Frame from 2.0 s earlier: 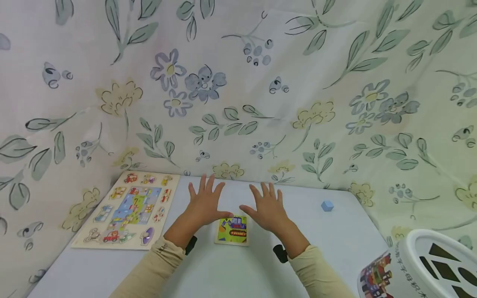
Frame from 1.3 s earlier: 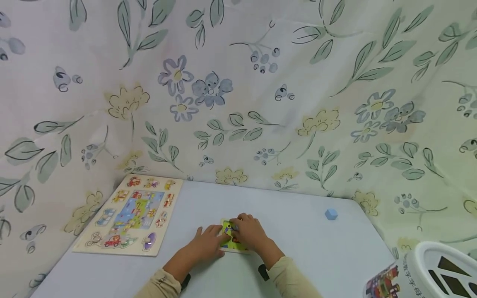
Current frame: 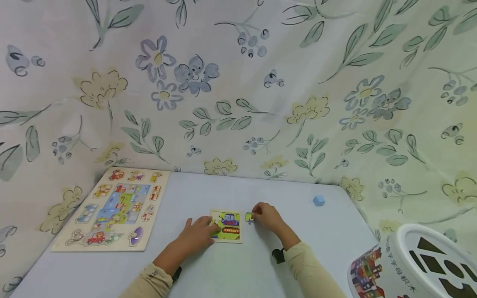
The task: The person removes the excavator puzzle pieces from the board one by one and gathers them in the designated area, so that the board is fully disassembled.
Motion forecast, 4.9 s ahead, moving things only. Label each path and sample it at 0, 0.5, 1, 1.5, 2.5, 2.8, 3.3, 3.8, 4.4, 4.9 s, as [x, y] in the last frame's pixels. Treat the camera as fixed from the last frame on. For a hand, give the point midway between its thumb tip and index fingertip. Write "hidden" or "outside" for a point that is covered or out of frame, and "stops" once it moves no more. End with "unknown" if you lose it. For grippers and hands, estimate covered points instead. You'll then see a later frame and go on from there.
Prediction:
green and blue top-edge jigsaw piece: [227, 218] [227, 218] [225, 216] [226, 216] [232, 211] [259, 212] [259, 218] hidden hidden [262, 218]
green and purple top-right corner jigsaw piece: [236, 218] [236, 218] [236, 218] [236, 218] [236, 218] [236, 218] [236, 218] [236, 218] [235, 217] [258, 206]
right hand: [252, 216] [230, 216] [221, 218] [225, 216] [230, 212] [258, 213] [259, 219] [239, 218] [232, 221] [255, 206]

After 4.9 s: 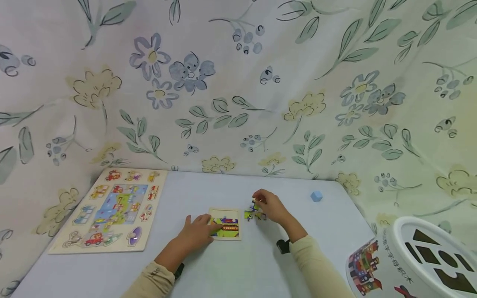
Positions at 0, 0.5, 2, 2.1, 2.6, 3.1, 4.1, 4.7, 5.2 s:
green and purple top-right corner jigsaw piece: [256, 204] [275, 217] stops
green left-edge jigsaw piece: [216, 221] [216, 221] [218, 221] [218, 221] [244, 218] [249, 225] hidden [249, 226] [249, 226]
purple and red center jigsaw piece: [225, 224] [225, 224] [225, 224] [225, 224] [225, 224] [225, 224] [227, 219] [254, 213] [263, 226]
right hand: [254, 203] [273, 214] [218, 220] [218, 219] [247, 216] [251, 223] [223, 220] [255, 211] [264, 221]

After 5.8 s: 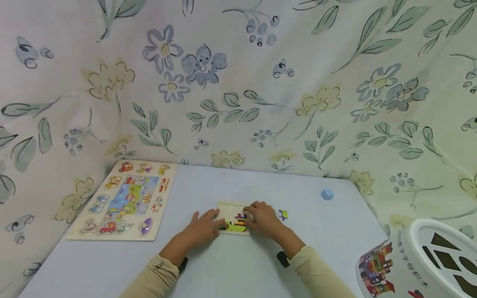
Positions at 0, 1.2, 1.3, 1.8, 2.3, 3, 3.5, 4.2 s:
purple and red right-edge jigsaw piece: [241, 219] [283, 222] stops
right hand: [244, 219] [283, 222] [285, 224] [277, 221] [228, 221] stops

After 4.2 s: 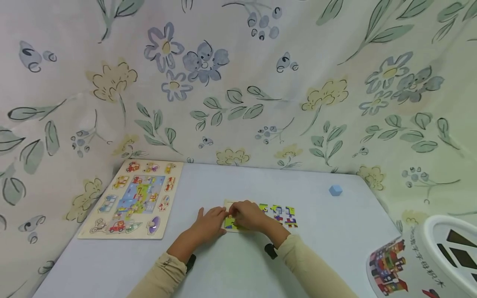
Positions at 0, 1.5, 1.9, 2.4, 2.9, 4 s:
green bottom-left corner jigsaw piece: [230, 223] [263, 236] stops
green and red bottom-edge jigsaw piece: hidden [240, 224] [240, 224] [240, 224] [252, 221] [279, 236]
right hand: [231, 221] [244, 222] [242, 226] [241, 224] [256, 218] [269, 225]

